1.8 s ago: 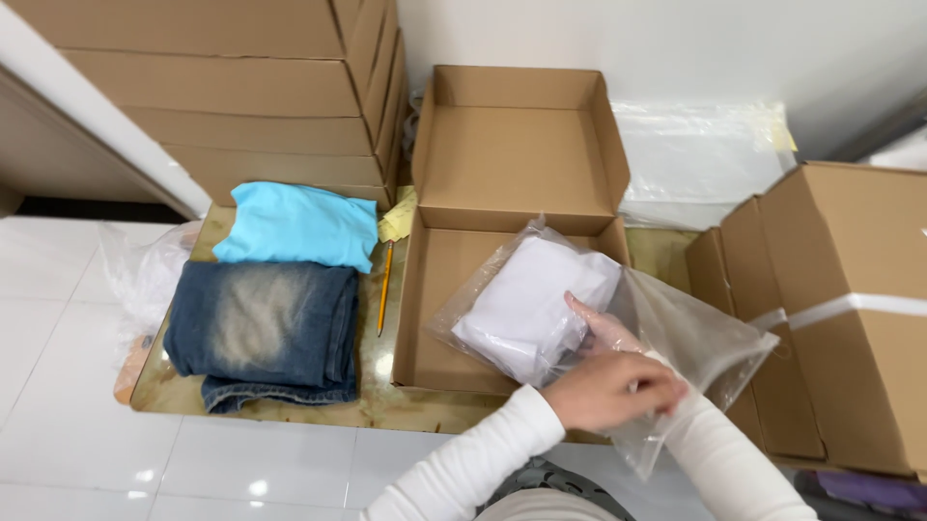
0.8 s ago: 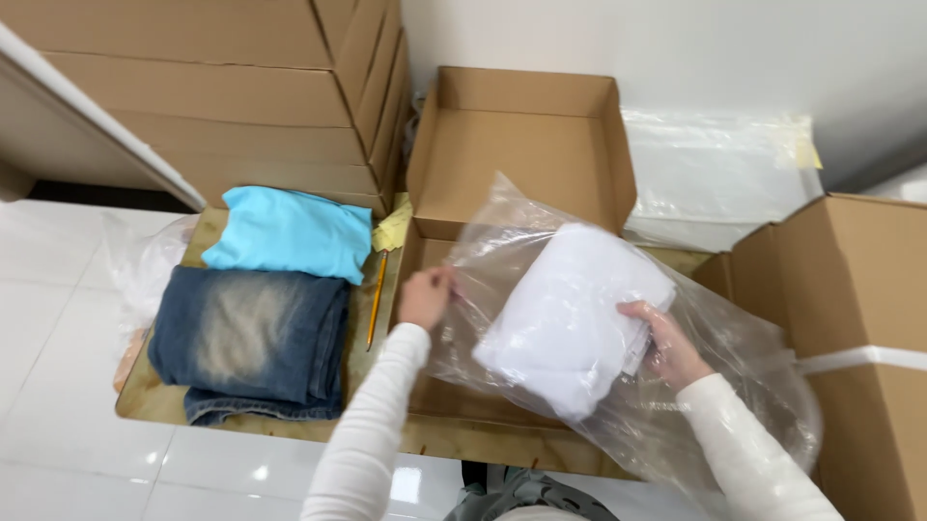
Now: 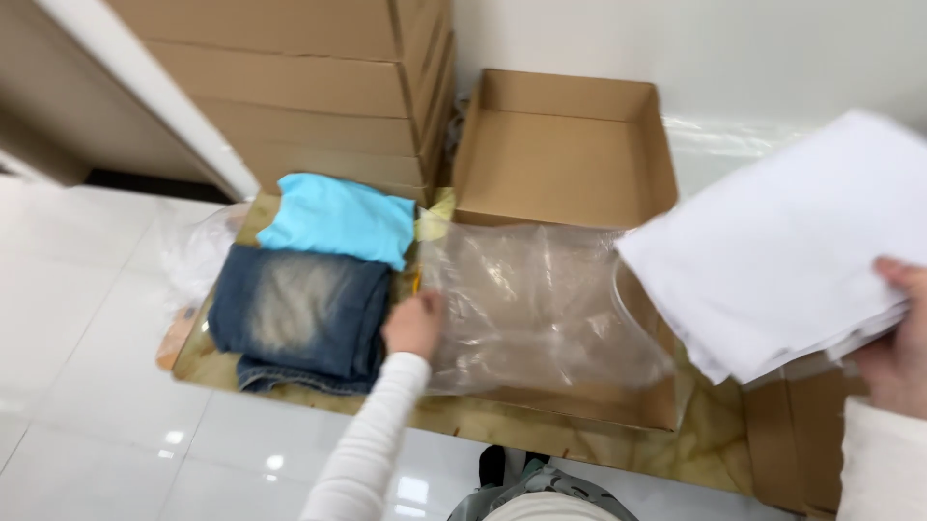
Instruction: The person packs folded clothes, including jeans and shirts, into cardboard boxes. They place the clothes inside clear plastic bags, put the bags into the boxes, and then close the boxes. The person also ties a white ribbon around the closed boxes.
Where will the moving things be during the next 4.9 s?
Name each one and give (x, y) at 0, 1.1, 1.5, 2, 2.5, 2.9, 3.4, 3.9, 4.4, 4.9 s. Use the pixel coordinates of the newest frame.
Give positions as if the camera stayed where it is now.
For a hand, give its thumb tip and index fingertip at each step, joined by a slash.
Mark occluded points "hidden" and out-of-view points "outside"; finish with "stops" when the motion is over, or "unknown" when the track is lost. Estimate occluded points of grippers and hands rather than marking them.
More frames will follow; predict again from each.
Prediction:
folded white garment: (789, 246) (336, 207) (331, 213) stops
clear plastic bag: (536, 307) (420, 275) (420, 275) (504, 286) (525, 287) (523, 306) (450, 329) (405, 336) (374, 369) (378, 393)
left hand: (434, 293)/(429, 301) (271, 278)/(295, 279) (337, 273)/(353, 286) (459, 302)/(439, 328) (379, 292)/(389, 300) (390, 370)/(388, 385) (365, 408)/(372, 413) (314, 403)/(326, 410) (358, 316)/(332, 289) (378, 263)/(406, 254)
right hand: (865, 268)/(860, 250) (354, 228)/(356, 235) (356, 253)/(355, 262) (638, 311)/(676, 293) (688, 336)/(687, 338) (585, 249)/(585, 233) (380, 230)/(385, 228) (381, 167)/(394, 175) (362, 188)/(366, 195) (490, 292)/(498, 275)

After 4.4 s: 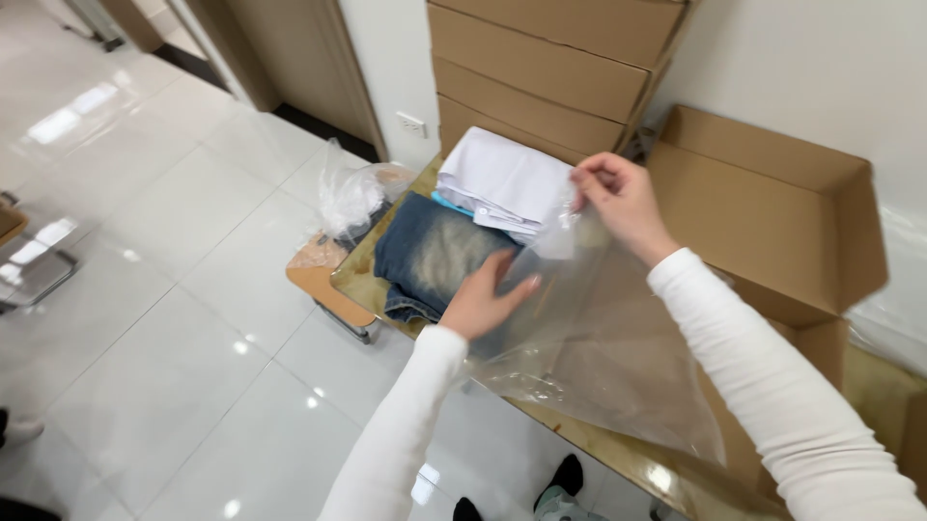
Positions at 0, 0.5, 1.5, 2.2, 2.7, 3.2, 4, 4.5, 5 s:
clear plastic bag: (594, 333) (660, 347) (726, 312) (650, 313) (610, 324) (635, 335) (770, 387) (835, 400) outside
left hand: (535, 286)/(507, 255) (617, 238)/(635, 240) (560, 194)/(560, 189) (511, 243)/(507, 237) unknown
right hand: (581, 171)/(578, 178) (682, 305)/(691, 292) (926, 296)/(899, 292) (786, 374)/(808, 370) (721, 433)/(733, 458) (778, 460)/(768, 470) outside/(832, 490) (852, 487)/(858, 455) outside

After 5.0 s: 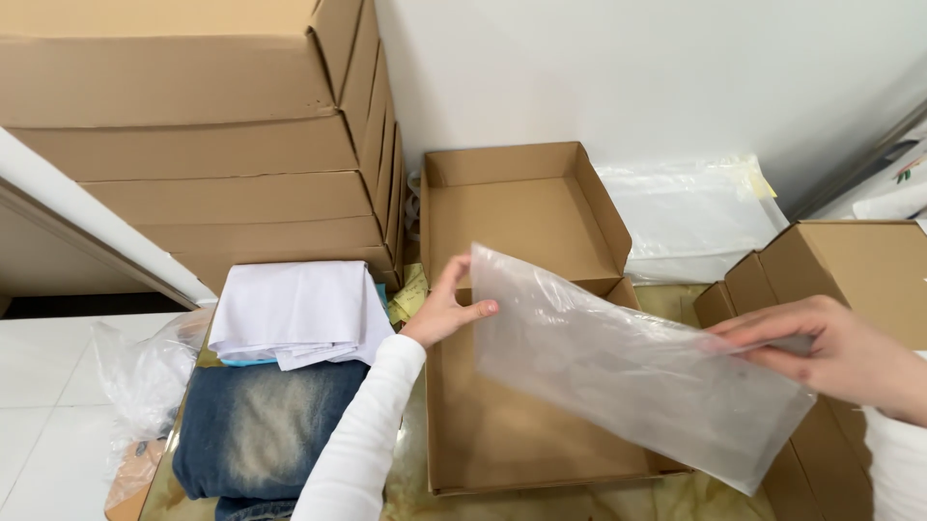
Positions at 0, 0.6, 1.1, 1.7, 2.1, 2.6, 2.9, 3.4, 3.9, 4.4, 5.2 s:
clear plastic bag: (630, 369) (618, 376) (595, 343) (555, 308) (557, 317) (545, 389) (504, 391) (338, 467) (268, 446) (319, 441) (402, 328)
left hand: (498, 306)/(483, 259) (507, 336)/(504, 317) (476, 280)/(491, 279) (434, 268)/(448, 259) (439, 309)/(447, 312) (460, 389)/(465, 388) (431, 393)/(443, 382) outside outside outside (256, 430)/(275, 411)
right hand: (753, 357)/(720, 342) (725, 361)/(711, 344) (739, 307)/(734, 285) (694, 282)/(689, 272) (670, 285)/(666, 275) (671, 417)/(671, 408) (620, 414)/(633, 401) (470, 406)/(460, 407) (372, 402)/(373, 377) (406, 385)/(415, 380) (517, 305)/(509, 295)

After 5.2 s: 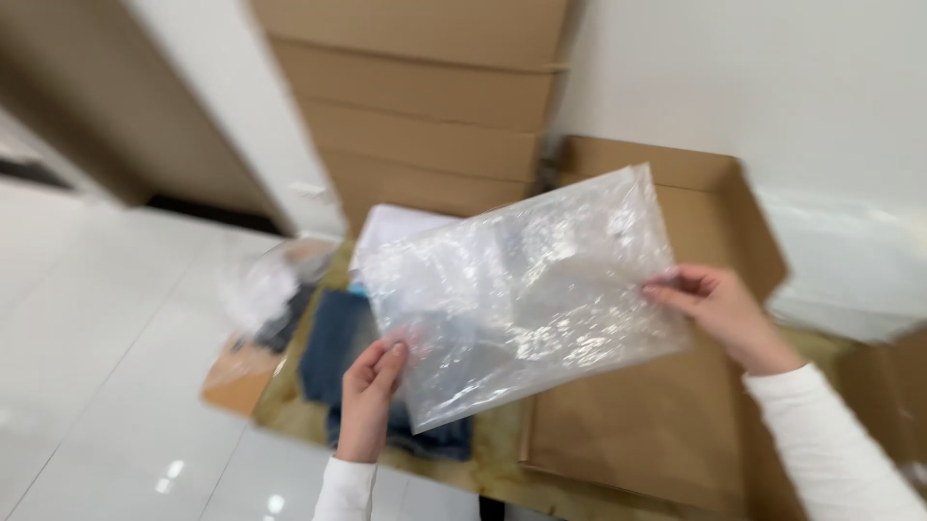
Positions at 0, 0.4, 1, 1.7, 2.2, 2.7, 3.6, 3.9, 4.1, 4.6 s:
clear plastic bag: (524, 292) (898, 202) (887, 240) (834, 250) stops
plain cardboard box: (652, 318) (652, 318) (652, 318) (652, 318) (627, 296) (629, 299) (658, 435) (649, 444) (650, 447) (644, 421)
left hand: (393, 348)/(405, 338) (724, 222)/(728, 217) (795, 226)/(773, 221) (676, 221)/(651, 201) (549, 218)/(533, 207) (572, 216)/(561, 201) (493, 410)/(530, 416) (490, 451)/(491, 450) (514, 468)/(478, 454) (517, 459)/(506, 448)
right hand: (656, 293)/(646, 283) outside outside outside (765, 367)/(780, 340) (763, 423)/(768, 418) (916, 484)/(842, 474) outside outside outside

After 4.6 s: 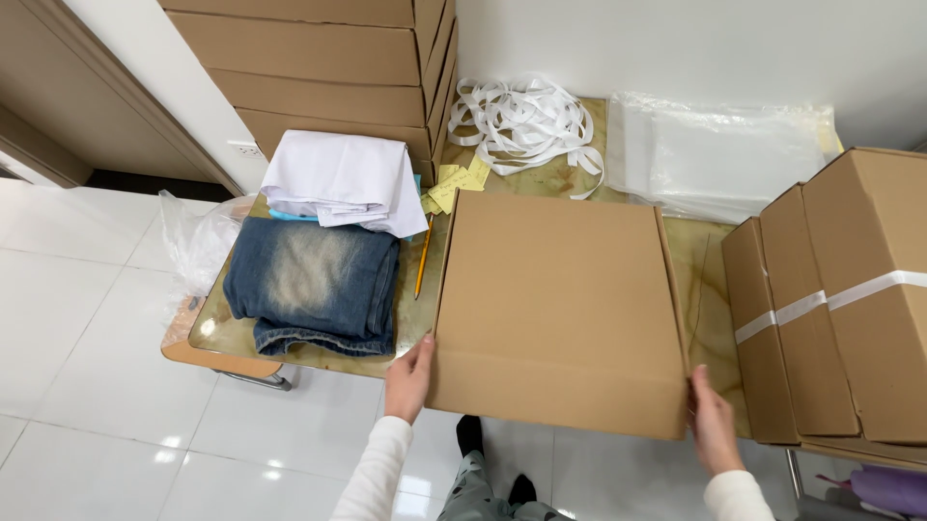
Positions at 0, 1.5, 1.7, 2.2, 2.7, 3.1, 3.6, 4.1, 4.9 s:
plain cardboard box: (558, 307) (591, 157) (594, 158) (587, 184) (596, 268) (595, 274) (578, 235) (248, 27) outside
left hand: (429, 338)/(428, 338) (443, 129)/(430, 107) (452, 137)/(434, 105) (446, 144)/(434, 117) (441, 280)/(437, 258) (475, 313)/(467, 311) (430, 319)/(424, 305) (90, 256)/(127, 220) outside
right hand: (702, 369)/(677, 377) (813, 96)/(775, 87) (810, 96)/(773, 89) (746, 186)/(748, 151) (744, 336)/(744, 302) (724, 354)/(704, 355) (717, 337)/(703, 331) (491, 169)/(486, 146) outside

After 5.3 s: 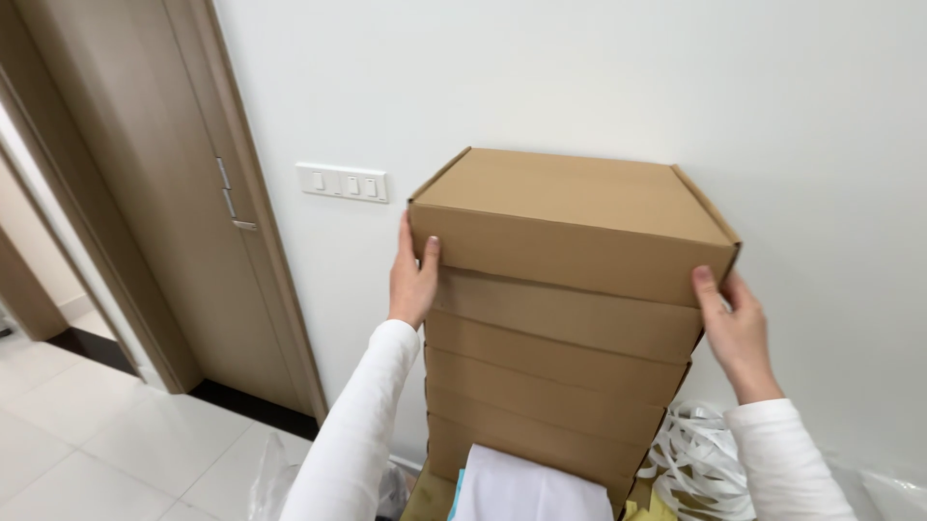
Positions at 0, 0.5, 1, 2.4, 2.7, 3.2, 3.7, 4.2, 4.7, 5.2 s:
plain cardboard box: (572, 220) (595, 221) (588, 218) hidden hidden hidden hidden hidden hidden hidden
left hand: (433, 237)/(405, 210) (452, 240)/(440, 226) (446, 266)/(430, 246) outside outside outside outside outside outside outside
right hand: (701, 271)/(707, 263) (725, 277)/(721, 274) (702, 312)/(725, 287) unknown

